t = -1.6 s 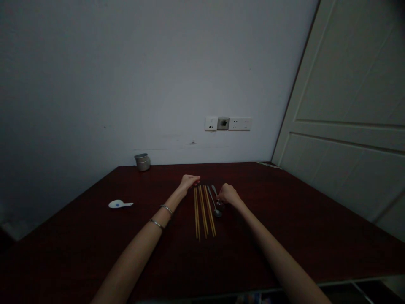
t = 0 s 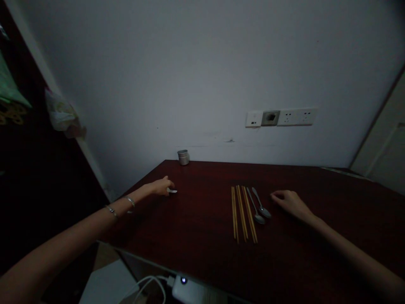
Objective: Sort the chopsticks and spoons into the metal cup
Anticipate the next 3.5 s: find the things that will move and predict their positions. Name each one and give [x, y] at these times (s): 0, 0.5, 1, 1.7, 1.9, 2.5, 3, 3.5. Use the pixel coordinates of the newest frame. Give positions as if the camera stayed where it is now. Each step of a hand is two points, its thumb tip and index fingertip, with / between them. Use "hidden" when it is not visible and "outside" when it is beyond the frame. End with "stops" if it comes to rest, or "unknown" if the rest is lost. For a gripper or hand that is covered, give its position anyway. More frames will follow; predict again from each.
white ceramic soup spoon: [170, 191] [172, 192] [199, 189] [252, 182] [256, 183] [269, 193] [268, 197] [268, 198]
right hand: [272, 196]/[270, 197] [276, 198]/[274, 198] [276, 186]/[274, 187] [256, 179]/[253, 180] [258, 179]/[256, 181] [269, 191]/[270, 194] [268, 196]/[270, 198] [268, 196]/[271, 199]

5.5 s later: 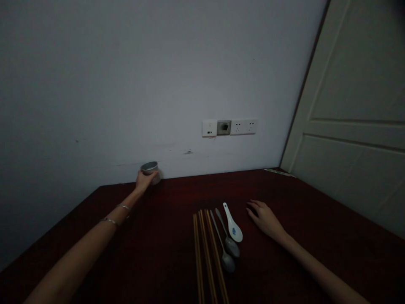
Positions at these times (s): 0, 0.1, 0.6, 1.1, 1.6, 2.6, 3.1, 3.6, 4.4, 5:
metal cup: [151, 173] [164, 174] [208, 192] [210, 198] [212, 200] [220, 237] stops
pair of wooden chopsticks: [198, 257] [198, 257] [198, 257] [198, 257] [198, 257] [198, 257] [198, 256] [200, 234] [222, 228] [227, 244]
left hand: [157, 172]/[148, 169] [169, 173]/[160, 169] [209, 188]/[200, 180] [210, 191]/[199, 182] [211, 193]/[199, 182] [199, 229]/[191, 237] [202, 227]/[196, 226] [200, 202]/[196, 207] [222, 197]/[216, 198] [234, 205]/[232, 198]
right hand: [249, 210]/[247, 204] [249, 209]/[247, 204] [250, 209]/[248, 203] [251, 209]/[248, 203] [251, 209]/[249, 203] [252, 211]/[248, 204] [252, 212]/[248, 204] [238, 202]/[233, 199] [223, 218]/[214, 214] [224, 234]/[215, 227]

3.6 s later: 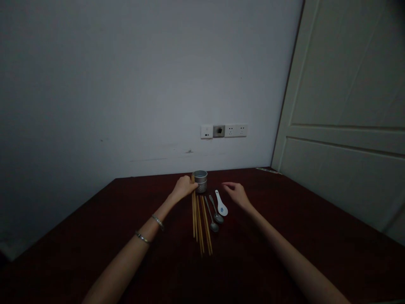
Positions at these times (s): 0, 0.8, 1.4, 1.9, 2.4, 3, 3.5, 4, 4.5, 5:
pair of wooden chopsticks: [194, 207] [208, 195] [207, 199] [204, 197] stops
left hand: [195, 184]/[192, 189] [209, 176]/[206, 178] [212, 175]/[213, 174] [211, 173]/[213, 172] [211, 175]/[214, 177] [212, 177]/[215, 178] [213, 175]/[217, 176] [211, 173]/[216, 176] stops
right hand: [224, 186]/[221, 184] [207, 186]/[203, 188] [206, 193]/[202, 192] [215, 169]/[211, 163] [209, 168]/[205, 164] [209, 170]/[205, 166] [210, 167]/[207, 163] [207, 165]/[205, 166] stops

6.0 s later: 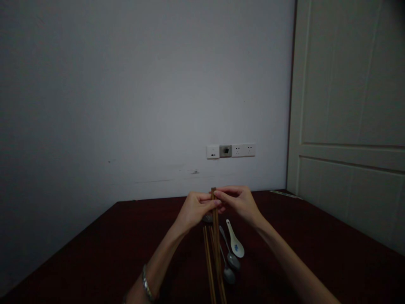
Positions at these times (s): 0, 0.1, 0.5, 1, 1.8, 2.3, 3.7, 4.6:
pair of wooden chopsticks: [216, 235] [216, 235] [215, 232] [213, 236] [205, 223] [200, 204] [201, 185] [204, 187]
left hand: [222, 201]/[224, 207] [222, 201]/[224, 207] [222, 202]/[224, 206] [221, 203]/[225, 207] [212, 193]/[213, 196] [209, 190]/[210, 191] [193, 183]/[194, 187] [199, 202]/[197, 207]
right hand: [216, 194]/[214, 195] [216, 194]/[214, 195] [215, 194]/[213, 194] [216, 195]/[213, 192] [212, 218]/[206, 213] [204, 210]/[202, 213] [203, 189]/[203, 191] [217, 191]/[216, 192]

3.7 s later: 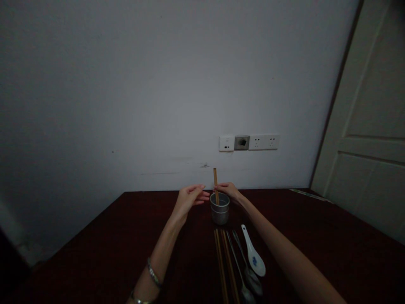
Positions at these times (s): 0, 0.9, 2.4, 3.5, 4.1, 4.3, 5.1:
pair of wooden chopsticks: [221, 269] [221, 269] [226, 285] [231, 250] [238, 253] [238, 255] [240, 258]
left hand: [205, 186]/[206, 189] [211, 207]/[209, 212] [224, 250]/[219, 244] [230, 215]/[224, 214] [240, 210]/[237, 209] [243, 213]/[241, 213] [245, 218]/[246, 220]
right hand: [214, 187]/[214, 189] [231, 191]/[230, 191] [259, 234]/[252, 226] [230, 242]/[225, 236] [241, 244]/[228, 230] [239, 249]/[227, 234] [243, 256]/[229, 232]

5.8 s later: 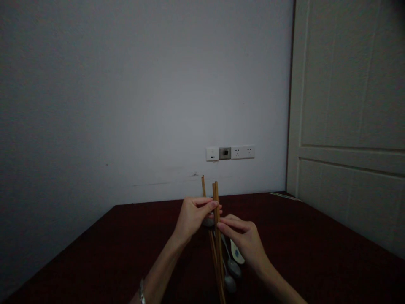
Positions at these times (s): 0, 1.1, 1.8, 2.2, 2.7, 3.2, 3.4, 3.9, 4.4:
pair of wooden chopsticks: [218, 235] [218, 236] [218, 236] [215, 238] [215, 239] [215, 242] [212, 244] [207, 233] [204, 230]
left hand: [219, 202]/[222, 206] [220, 200]/[222, 203] [220, 201]/[222, 204] [220, 202]/[222, 206] [220, 204]/[223, 205] [218, 209]/[222, 212] [216, 209]/[220, 213] [208, 199]/[210, 201] [206, 198]/[208, 202]
right hand: [219, 224]/[213, 222] [219, 226]/[215, 228] [219, 227]/[215, 227] [217, 227]/[213, 226] [223, 190]/[218, 183] [216, 191]/[213, 193] [213, 191]/[210, 192] [209, 224]/[204, 221] [203, 219]/[202, 221]

